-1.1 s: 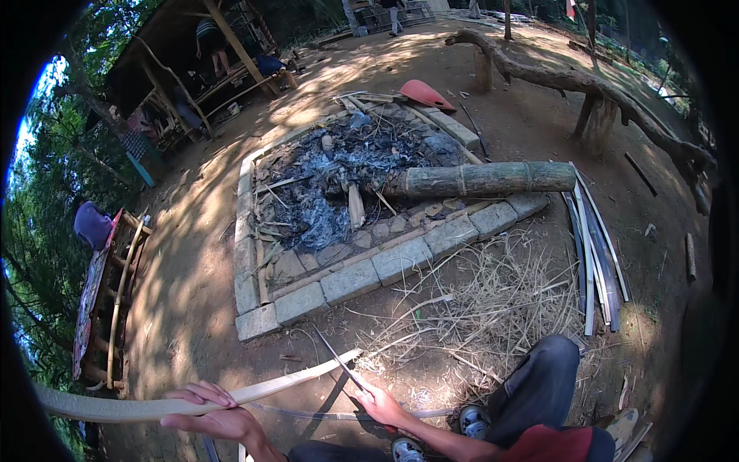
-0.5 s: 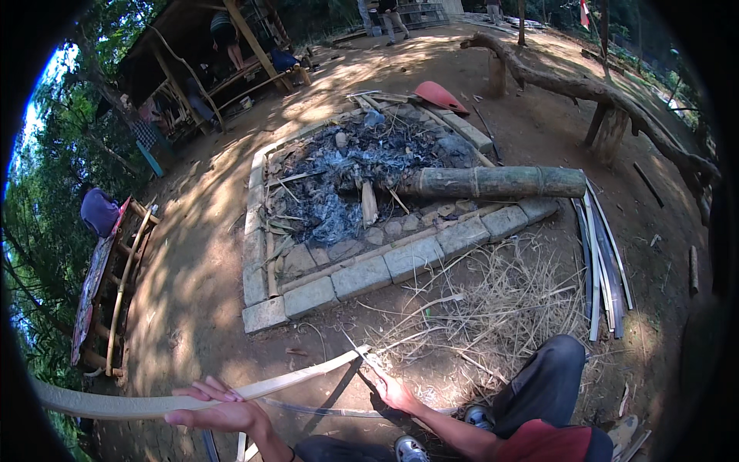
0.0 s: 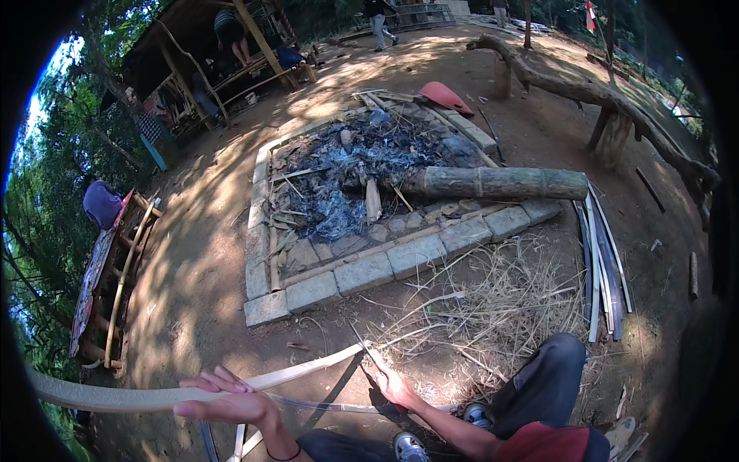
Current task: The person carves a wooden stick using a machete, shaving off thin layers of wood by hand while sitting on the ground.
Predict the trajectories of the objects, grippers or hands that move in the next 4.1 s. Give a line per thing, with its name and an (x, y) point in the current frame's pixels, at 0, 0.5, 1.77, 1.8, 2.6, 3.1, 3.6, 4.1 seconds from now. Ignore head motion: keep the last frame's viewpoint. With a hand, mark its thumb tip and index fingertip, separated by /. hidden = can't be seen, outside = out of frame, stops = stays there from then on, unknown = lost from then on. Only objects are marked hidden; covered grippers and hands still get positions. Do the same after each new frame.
long pale bamboo stick: (256, 383) (247, 386) (251, 384) (249, 387) (273, 375) (275, 375) (208, 334) (262, 224)
machete with wooden handle: (372, 356) (364, 357) (367, 357) (366, 359) (382, 362) (381, 366) (358, 356) (478, 196)
left hand: (170, 410)/(207, 389) (171, 413)/(207, 391) (165, 412)/(203, 392) (165, 415)/(202, 392) (172, 415)/(206, 385) (171, 418)/(205, 393) (175, 341)/(213, 323) (233, 232)/(305, 240)
right hand: (380, 377)/(375, 360) (376, 384)/(375, 364) (382, 396)/(379, 377) (385, 391)/(381, 372) (390, 381)/(388, 364) (389, 387)/(389, 369) (376, 388)/(378, 363) (446, 264)/(449, 241)

